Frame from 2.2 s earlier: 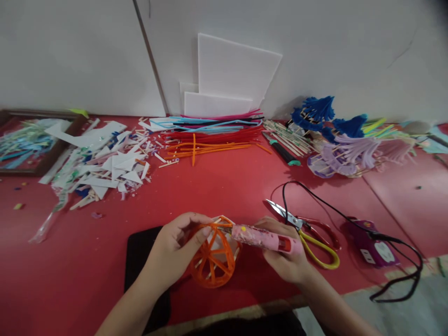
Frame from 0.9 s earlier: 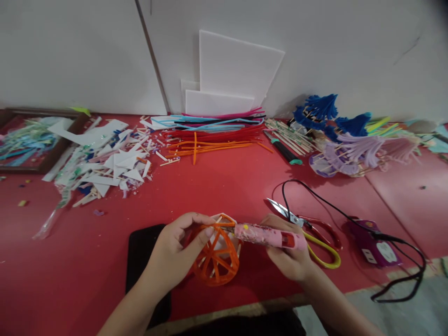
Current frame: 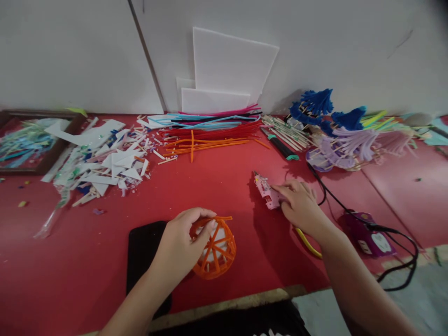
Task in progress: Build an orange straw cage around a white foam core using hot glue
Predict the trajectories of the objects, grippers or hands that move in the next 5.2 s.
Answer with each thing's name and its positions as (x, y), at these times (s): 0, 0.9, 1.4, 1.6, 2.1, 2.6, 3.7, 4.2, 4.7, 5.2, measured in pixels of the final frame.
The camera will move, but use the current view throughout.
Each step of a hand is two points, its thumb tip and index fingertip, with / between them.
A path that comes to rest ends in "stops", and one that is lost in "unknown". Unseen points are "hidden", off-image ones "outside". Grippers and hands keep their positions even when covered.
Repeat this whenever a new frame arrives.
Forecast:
orange cage with white foam base: (214, 248) (218, 251) (217, 252) (214, 241) (211, 214) (204, 214) (205, 213) (205, 212) (204, 215) (206, 217)
pink hot glue gun: (268, 191) (273, 195) (273, 195) (273, 195) (273, 195) (272, 187) (280, 178) stops
left hand: (211, 222)/(214, 219) (212, 222)/(219, 221) (212, 223)/(217, 221) (212, 213)/(218, 210) (206, 201)/(215, 194) (211, 222)/(186, 186) (202, 225)/(196, 188) (202, 221)/(199, 189) (199, 226)/(201, 191) (205, 236)/(210, 214)
right hand: (284, 199)/(271, 187) (236, 227)/(227, 229) (228, 237)/(225, 234) (230, 233)/(225, 231) (241, 222)/(238, 222) (276, 194)/(274, 182) (242, 187)/(245, 192) (225, 206)/(227, 212) (240, 97)/(251, 127) (189, 162)/(162, 164)

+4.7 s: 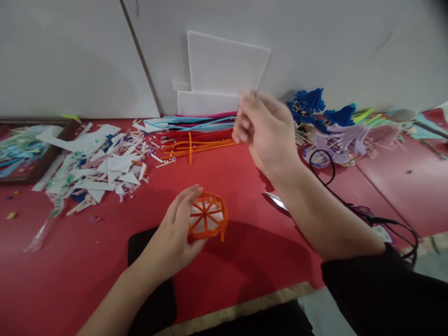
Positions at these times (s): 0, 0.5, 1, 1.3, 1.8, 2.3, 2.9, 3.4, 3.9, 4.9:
orange cage with white foam base: (206, 216) (209, 218) (208, 209) (211, 215) (210, 221) (211, 221) (213, 220) (217, 214) (219, 210) (219, 210)
left hand: (202, 228)/(203, 192) (209, 238)/(213, 214) (206, 222)/(216, 216) (212, 230)/(215, 224) (215, 234)/(218, 233) (216, 235)/(219, 237) (216, 237)/(219, 235) (213, 228)/(213, 225) (210, 223)/(212, 223) (210, 226)/(214, 229)
right hand: (239, 94)/(251, 123) (189, 163)/(161, 166) (225, 222)/(217, 216) (226, 229)/(222, 225) (224, 236)/(223, 233) (224, 238)/(224, 236) (225, 235)/(227, 235) (228, 225)/(227, 228) (226, 221)/(224, 219) (299, 210)/(296, 203)

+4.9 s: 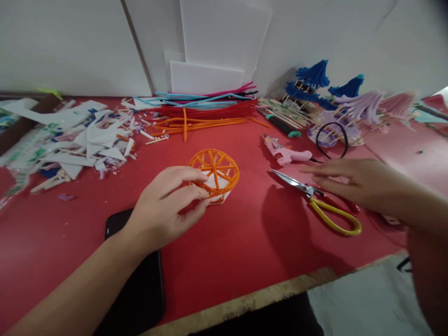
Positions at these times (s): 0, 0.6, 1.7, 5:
scissors with yellow and red handles: (317, 198) (316, 197) hidden (293, 238)
right hand: (309, 182)/(304, 177) (339, 196)/(340, 202) unknown

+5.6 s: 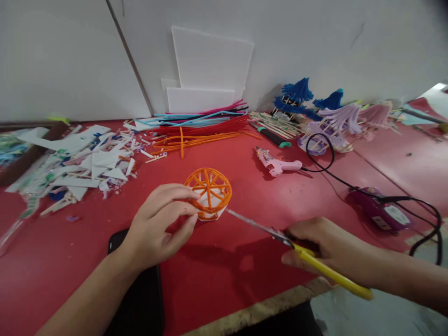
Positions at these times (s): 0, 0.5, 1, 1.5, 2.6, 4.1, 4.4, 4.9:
scissors with yellow and red handles: (298, 248) (305, 206) stops
left hand: (191, 213)/(195, 218) (103, 164)/(107, 151) (205, 213)/(203, 204) (206, 218)/(206, 215) (204, 218)/(207, 218) (205, 217)/(206, 218) (193, 206)/(195, 206) (187, 199)/(190, 207)
right hand: (278, 256)/(306, 258) (308, 212)/(310, 210) (228, 201)/(219, 196) (225, 212)/(223, 210) (225, 221)/(222, 219) (233, 209)/(227, 211) (228, 223)/(214, 214) (225, 234)/(207, 234)

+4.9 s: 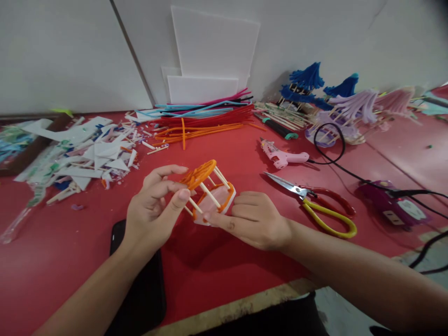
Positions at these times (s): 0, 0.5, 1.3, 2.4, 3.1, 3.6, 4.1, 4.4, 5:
orange cage with white foam base: (209, 190) (196, 175) (217, 184) (214, 187) (208, 187) (244, 149) (260, 135) (260, 135) (217, 187)
left hand: (186, 188)/(190, 196) (172, 177)/(177, 175) (234, 206)/(234, 194) (182, 235)/(179, 224) (273, 310)/(257, 232) (171, 172)/(146, 148) (243, 223)/(243, 196) (192, 173)/(173, 148) (224, 235)/(189, 149)
right hand: (225, 224)/(206, 223) (236, 176)/(235, 184) (245, 183)/(244, 201) (234, 236)/(233, 199) (214, 207)/(220, 173) (244, 165)/(257, 148) (259, 152)/(268, 130) (261, 149)/(266, 129) (226, 203)/(229, 165)

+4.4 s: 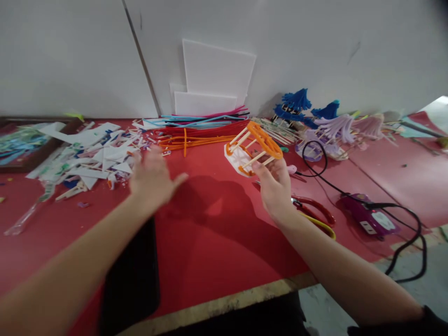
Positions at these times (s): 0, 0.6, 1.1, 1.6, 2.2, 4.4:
orange cage with white foam base: (252, 149) (213, 192) (219, 189) (209, 194) (215, 202) (213, 205)
left hand: (191, 179)/(175, 156) (216, 234)/(191, 159) (189, 185)/(192, 188) (196, 193)/(184, 206) (199, 195)/(193, 213) (196, 192)/(198, 191)
right hand: (252, 161)/(257, 145) (220, 207)/(224, 174) (224, 200)/(227, 170) (238, 191)/(229, 184) (228, 187)/(240, 202) (215, 80)/(226, 88)

